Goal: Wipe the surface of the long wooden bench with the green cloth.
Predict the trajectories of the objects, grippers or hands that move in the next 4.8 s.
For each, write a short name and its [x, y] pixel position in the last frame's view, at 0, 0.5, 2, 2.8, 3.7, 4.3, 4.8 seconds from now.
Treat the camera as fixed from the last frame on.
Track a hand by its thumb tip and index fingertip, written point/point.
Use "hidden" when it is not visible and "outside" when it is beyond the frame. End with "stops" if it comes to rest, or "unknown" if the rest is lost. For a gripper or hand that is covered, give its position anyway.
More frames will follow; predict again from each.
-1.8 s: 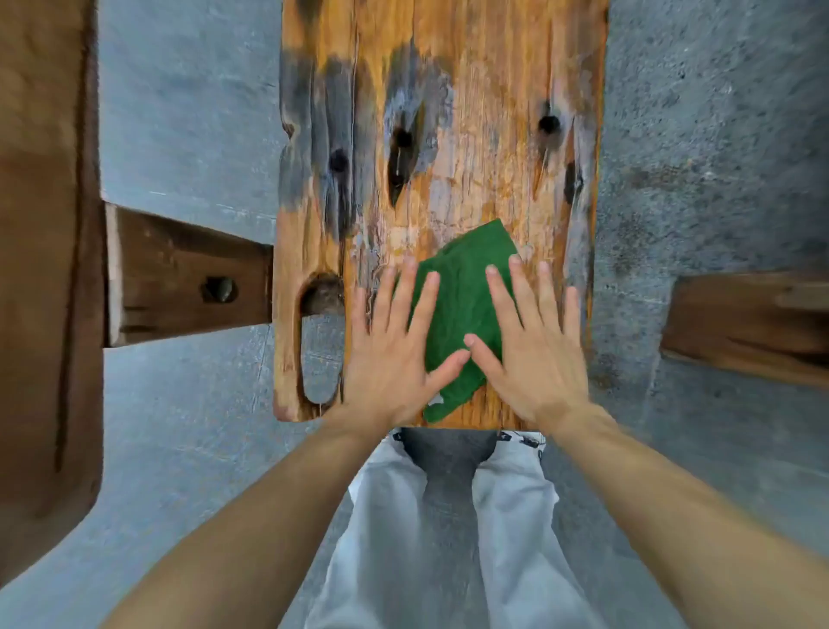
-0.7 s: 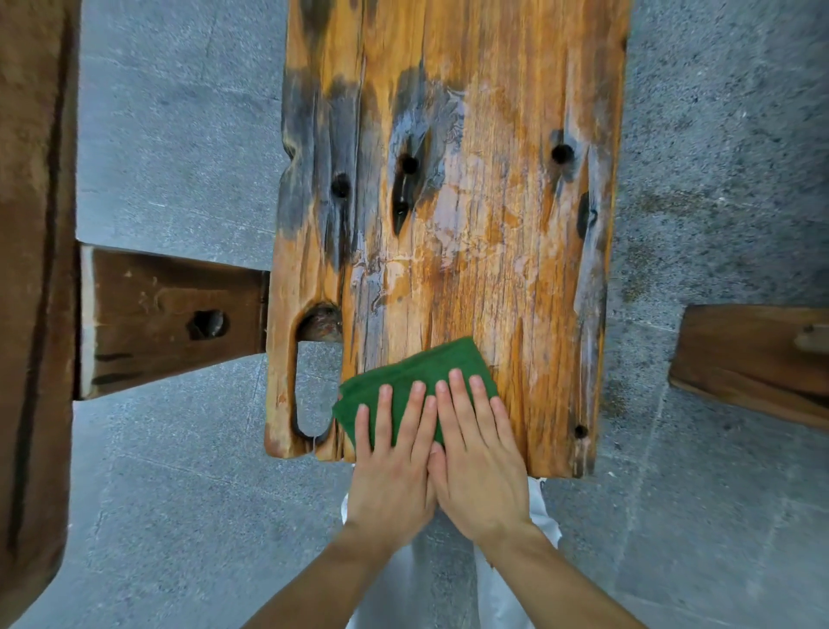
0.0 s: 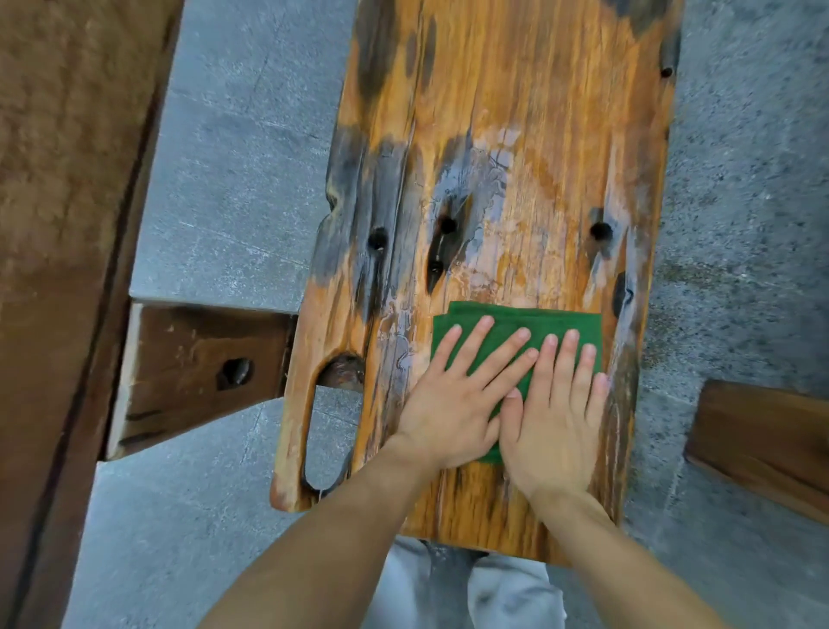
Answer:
green cloth: [516, 363] [365, 302] [477, 226] [436, 197] [521, 158] [400, 151] [609, 97]
left hand: [509, 396]/[522, 346] [367, 335]/[358, 287] [468, 272]/[474, 215] [473, 237]/[430, 182] [499, 202]/[506, 142] [422, 194]/[391, 141] [613, 149]/[618, 79]
right hand: [521, 391]/[559, 346] [374, 320]/[383, 268] [466, 250]/[501, 209] [466, 196]/[473, 149] [480, 171]/[509, 122] [401, 167]/[403, 115] [609, 112]/[633, 71]

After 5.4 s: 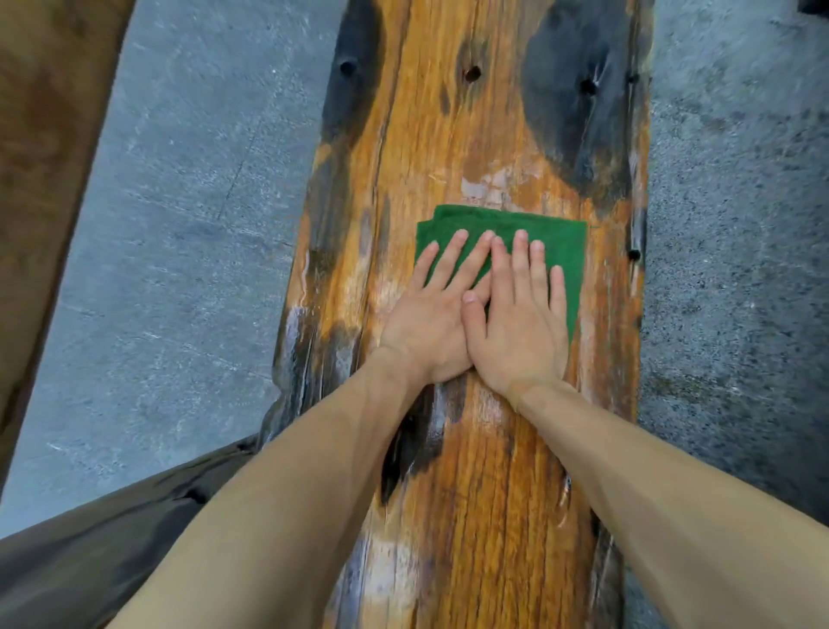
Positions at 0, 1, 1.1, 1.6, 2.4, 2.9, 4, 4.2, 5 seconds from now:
green cloth: [500, 272] [432, 185] [479, 172] [593, 171] [351, 158] [403, 111] [501, 76] [424, 78] [470, 29]
left hand: [490, 315]/[499, 250] [449, 234]/[424, 172] [503, 225]/[488, 157] [582, 242]/[614, 179] [357, 210]/[324, 171] [437, 155]/[406, 106] [484, 124]/[485, 66] [423, 122]/[408, 70] [497, 73]/[463, 33]
right hand: [475, 290]/[506, 239] [434, 203]/[436, 159] [490, 190]/[496, 148] [585, 208]/[623, 177] [322, 188]/[317, 154] [414, 132]/[409, 99] [468, 90]/[489, 59] [397, 96]/[406, 58] [483, 39]/[472, 22]

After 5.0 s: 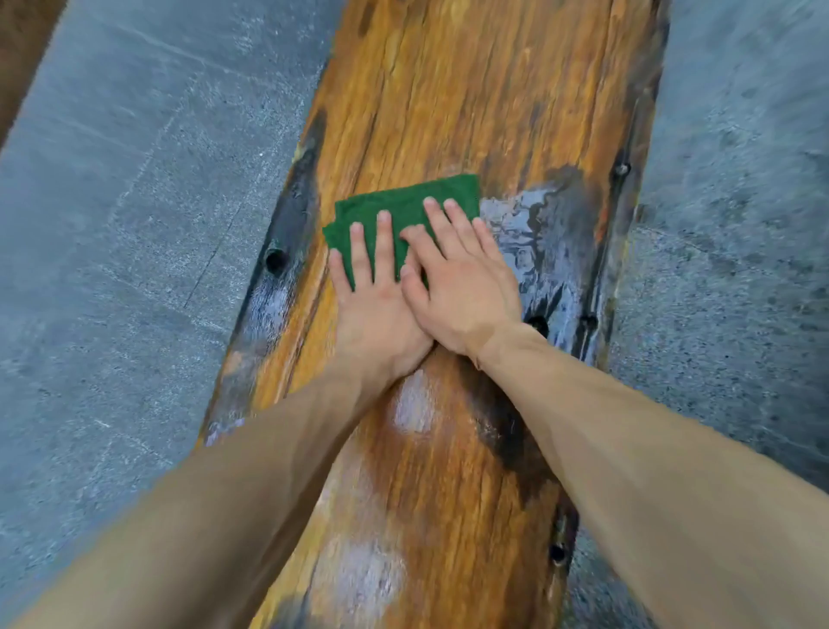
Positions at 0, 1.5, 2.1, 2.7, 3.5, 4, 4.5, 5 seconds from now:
green cloth: [405, 240] [418, 223] [337, 190] [451, 231] [591, 181] [411, 163] [365, 153] [559, 96]
left hand: [431, 294]/[404, 231] [421, 280]/[409, 211] [337, 248]/[308, 192] [488, 293]/[458, 237] [539, 228]/[539, 168] [371, 194]/[361, 152] [353, 182]/[333, 138] [553, 117]/[553, 76]
right hand: [412, 265]/[411, 228] [398, 261]/[412, 213] [303, 228]/[308, 185] [467, 262]/[458, 218] [537, 193]/[558, 144] [384, 175]/[401, 129] [359, 158]/[350, 116] [571, 114]/[579, 75]

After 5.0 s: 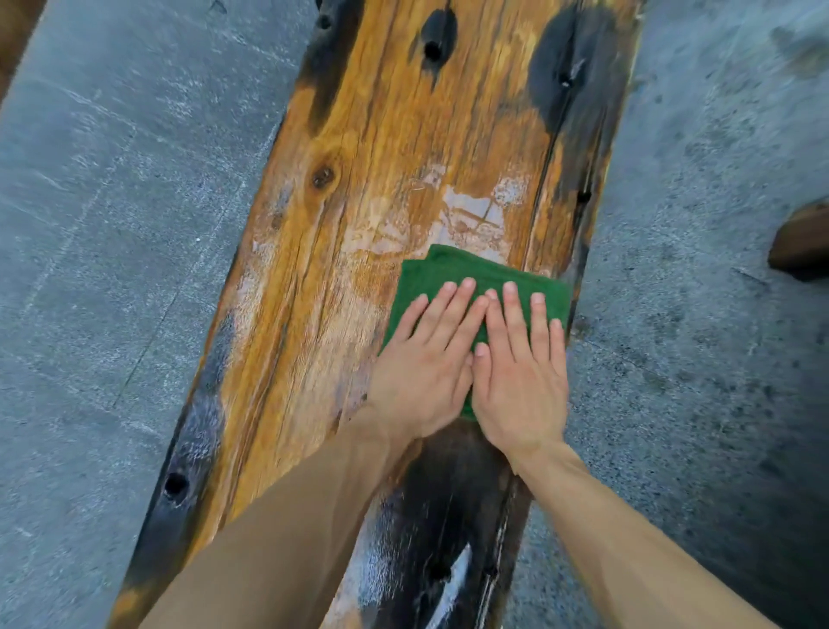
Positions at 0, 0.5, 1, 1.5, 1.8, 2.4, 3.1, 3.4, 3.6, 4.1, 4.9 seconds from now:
green cloth: [477, 322] [505, 302] [299, 260] [366, 238] [520, 230] [463, 184] [328, 180] [387, 182] [387, 182] [389, 185] [555, 116]
left hand: [468, 351]/[472, 298] [482, 327]/[501, 278] [289, 289]/[282, 241] [379, 262]/[368, 212] [532, 257]/[540, 208] [436, 210]/[449, 164] [342, 210]/[331, 165] [390, 212]/[384, 162] [389, 215]/[384, 164] [387, 217]/[382, 165] [557, 142]/[565, 98]
right hand: [488, 344]/[500, 295] [503, 320]/[535, 282] [300, 267]/[307, 214] [397, 244]/[403, 196] [551, 247]/[572, 206] [457, 196]/[486, 156] [353, 188]/[356, 142] [405, 199]/[414, 153] [406, 201]/[415, 154] [403, 209]/[410, 159] [573, 141]/[595, 107]

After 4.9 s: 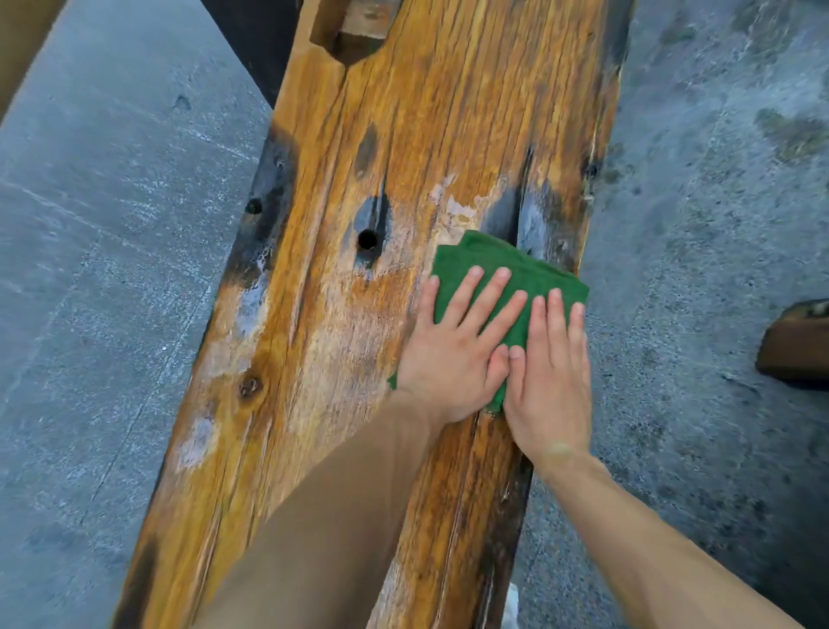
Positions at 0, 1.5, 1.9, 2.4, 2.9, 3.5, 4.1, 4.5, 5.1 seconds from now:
green cloth: [499, 314] [532, 211] [443, 171] [389, 175] [387, 166] [488, 61] [460, 34] [446, 13] outside
left hand: [500, 346]/[510, 293] [543, 236]/[560, 191] [427, 196]/[433, 147] [387, 198]/[380, 148] [427, 198]/[420, 150] [536, 101]/[536, 43] [491, 84]/[480, 43] [489, 41]/[467, 1] [576, 34]/outside
right hand: [517, 348]/[542, 304] [560, 238]/[590, 201] [446, 183]/[464, 139] [435, 203]/[438, 155] [441, 202]/[452, 142] [544, 73]/[556, 40] [479, 37]/outside [475, 1]/outside outside

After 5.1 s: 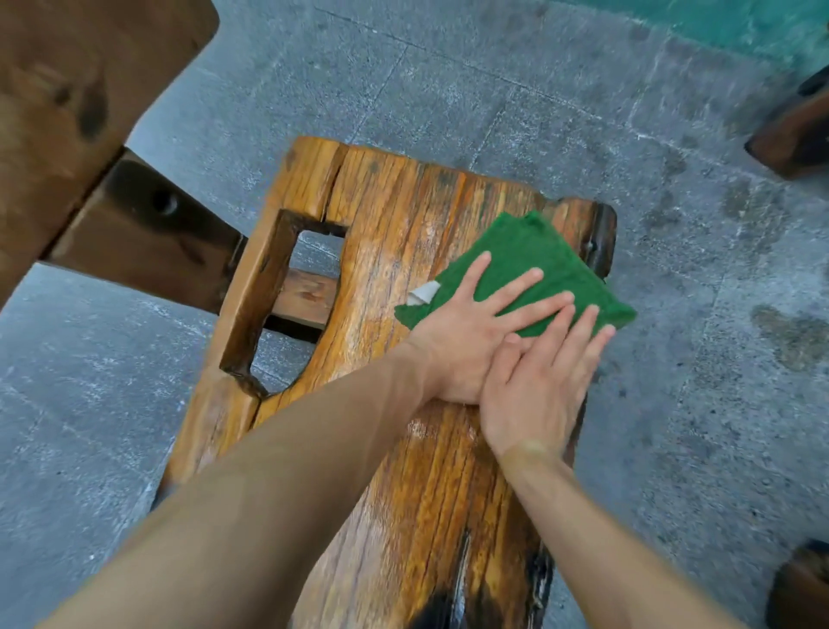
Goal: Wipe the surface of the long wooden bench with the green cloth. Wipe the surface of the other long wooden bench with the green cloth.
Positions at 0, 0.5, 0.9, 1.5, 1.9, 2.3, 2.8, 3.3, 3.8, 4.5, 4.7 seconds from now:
green cloth: [518, 283] [384, 182] [307, 178] [459, 212] [548, 255] [500, 414] [454, 491] [522, 544] hidden hidden hidden
left hand: [522, 373]/[563, 323] [399, 237]/[413, 178] [342, 235]/[326, 167] [517, 264]/[531, 208] [580, 334]/[595, 275] [512, 521]/[536, 447] [465, 589]/[475, 497] [519, 601]/[517, 531] unknown
right hand: [518, 339]/[570, 310] [375, 209]/[412, 163] [302, 203]/[323, 159] [515, 233]/[527, 203] [579, 303]/[598, 267] [514, 496]/[530, 442] [492, 567]/[491, 495] [565, 587]/[568, 558] unknown

